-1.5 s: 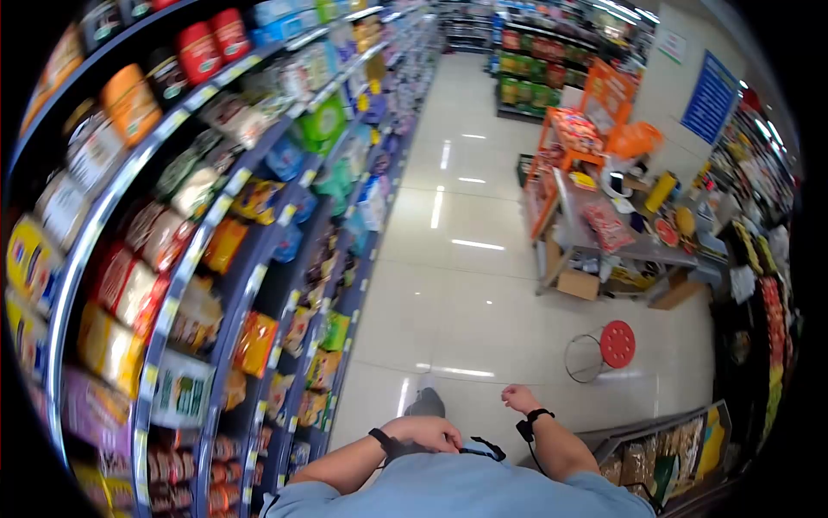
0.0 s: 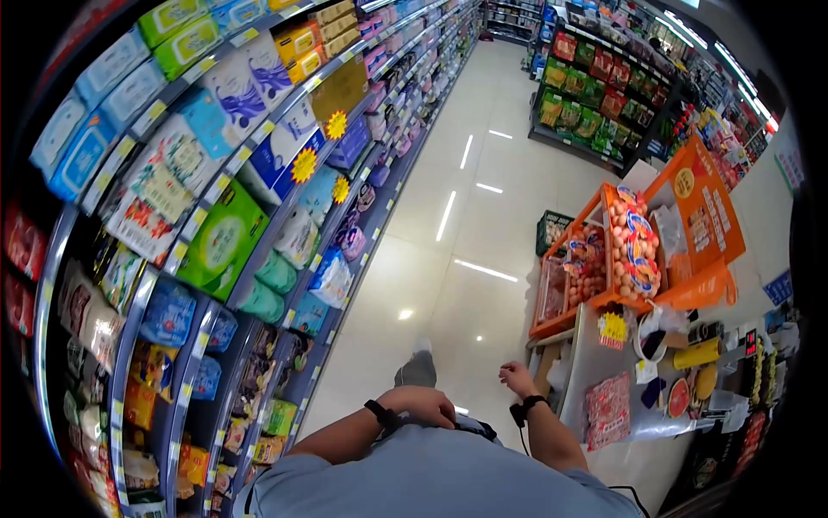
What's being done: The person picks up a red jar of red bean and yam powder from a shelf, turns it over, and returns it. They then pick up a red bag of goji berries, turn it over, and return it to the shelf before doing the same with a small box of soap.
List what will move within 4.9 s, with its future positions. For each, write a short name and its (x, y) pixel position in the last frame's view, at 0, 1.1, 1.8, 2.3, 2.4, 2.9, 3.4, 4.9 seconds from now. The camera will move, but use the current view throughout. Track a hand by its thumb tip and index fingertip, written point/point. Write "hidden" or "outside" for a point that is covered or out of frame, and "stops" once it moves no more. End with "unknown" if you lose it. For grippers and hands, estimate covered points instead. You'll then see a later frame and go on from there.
left hand: (450, 426)/(450, 420) (492, 142)/(488, 159) (486, 71)/(498, 75) (500, 46)/(511, 52) (501, 48)/(513, 52) (502, 44)/(509, 49) (500, 35)/(502, 35) (488, 16)/(488, 17)
right hand: (502, 368)/(502, 367) (542, 204)/(541, 208) (523, 144)/(522, 148) (527, 124)/(527, 126) (529, 120)/(529, 123) (515, 83)/(515, 86) (527, 81)/(526, 83) (513, 53)/(513, 54)

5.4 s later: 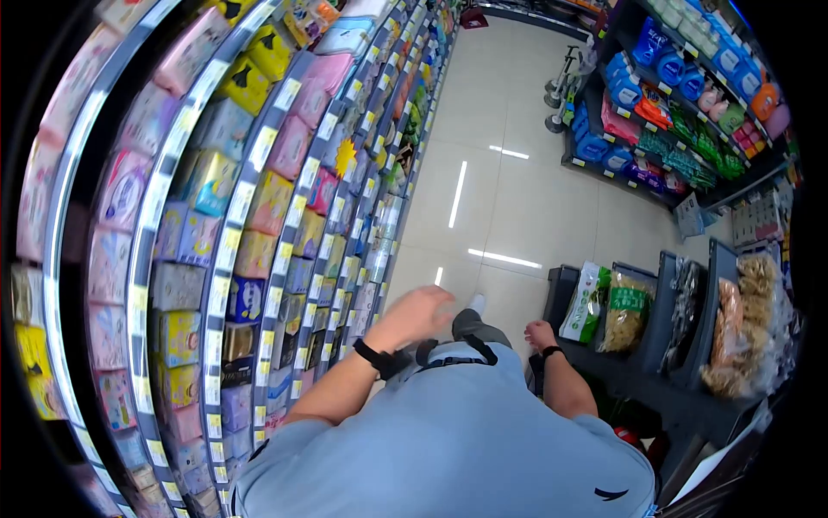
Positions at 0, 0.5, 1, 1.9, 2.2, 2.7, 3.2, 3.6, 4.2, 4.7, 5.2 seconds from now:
left hand: (450, 315)/(451, 298) (421, 165)/(410, 147) (400, 77)/(393, 71) (439, 84)/(430, 88) (435, 81)/(426, 86) (441, 89)/(432, 94) (443, 100)/(437, 105) (446, 101)/(438, 105) (444, 98)/(437, 102) (396, 71)/(393, 72) (389, 70)/(381, 70)
right hand: (528, 323)/(526, 323) (514, 207)/(514, 211) (437, 93)/(435, 85) (376, 76)/(379, 80) (377, 72)/(382, 75) unknown

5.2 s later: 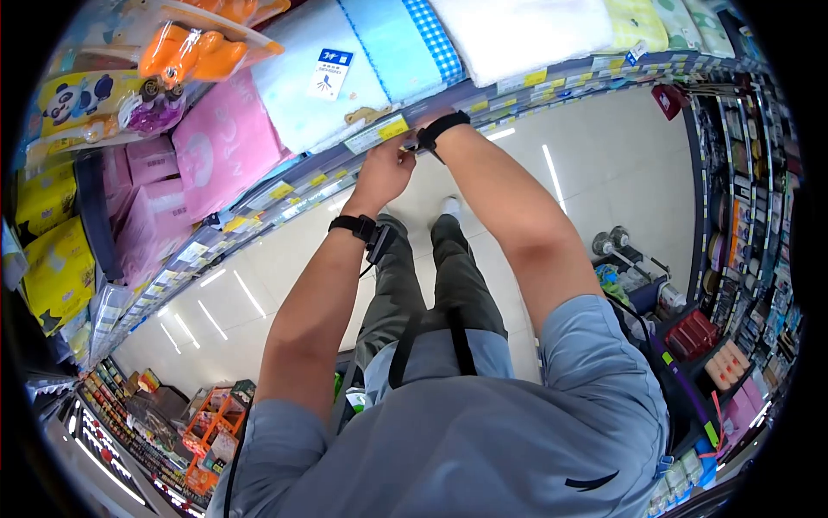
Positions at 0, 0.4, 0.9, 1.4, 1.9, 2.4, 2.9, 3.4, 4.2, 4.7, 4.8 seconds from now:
left hand: (412, 152)/(409, 129) (419, 150)/(409, 128) (402, 124)/(414, 122) (386, 112)/(403, 114) (390, 118)/(405, 120) (390, 118)/(404, 120) (381, 122)/(401, 119) (374, 129)/(392, 133) (416, 149)/(389, 123) (365, 142)/(349, 141) (364, 138)/(347, 136)

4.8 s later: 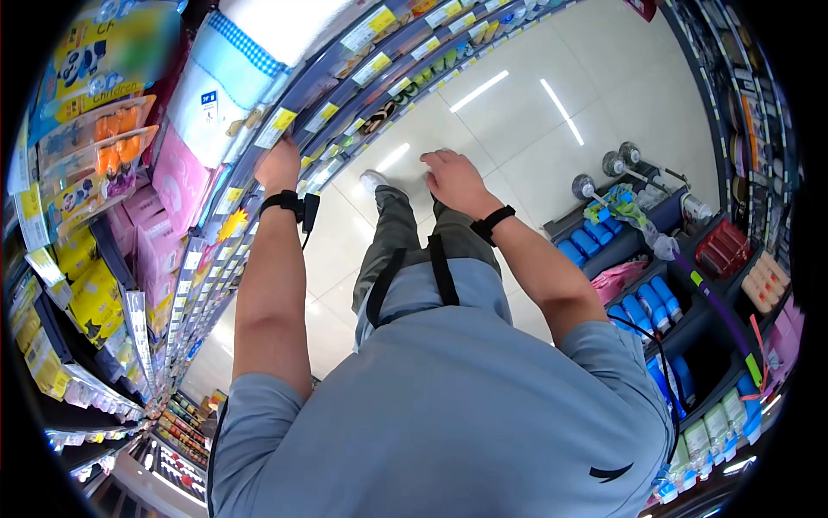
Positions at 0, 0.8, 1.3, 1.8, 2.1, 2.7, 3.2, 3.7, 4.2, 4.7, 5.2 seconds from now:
small lavender-print soap box: hidden (290, 147) (311, 220) outside outside (218, 482) (224, 321) (242, 353) outside (228, 386) (289, 212)
left hand: (289, 130)/(279, 133) (286, 162)/(274, 155) (299, 232)/(294, 205) outside outside (224, 477)/(156, 458) (240, 352)/(189, 293) (274, 388)/(201, 343) (223, 454)/(208, 401) (189, 414)/(204, 347) (286, 225)/(268, 208)
right hand: (431, 171)/(426, 157) (334, 160)/(332, 141) (316, 202)/(325, 200) outside outside (265, 480)/(210, 477) (243, 330)/(211, 265) (262, 370)/(204, 317) (210, 490)/(185, 497) (255, 396)/(197, 365) (297, 215)/(294, 184)

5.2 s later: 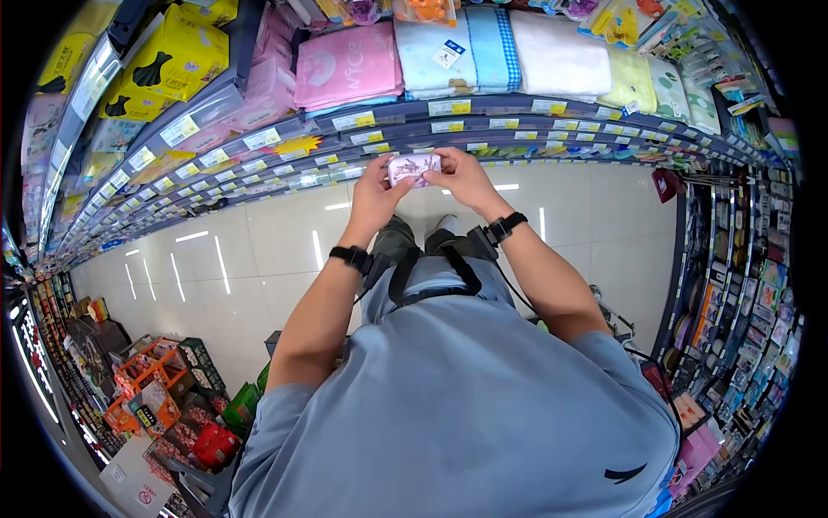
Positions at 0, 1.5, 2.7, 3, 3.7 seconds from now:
left hand: (410, 176)/(395, 154) (418, 135)/(406, 116) (417, 145)/(408, 121) (437, 151)/(438, 121) (440, 137)/(427, 133)
right hand: (423, 177)/(428, 154) (433, 127)/(435, 120) (458, 128)/(468, 129) (466, 126)/(470, 126) (473, 129)/(473, 128)

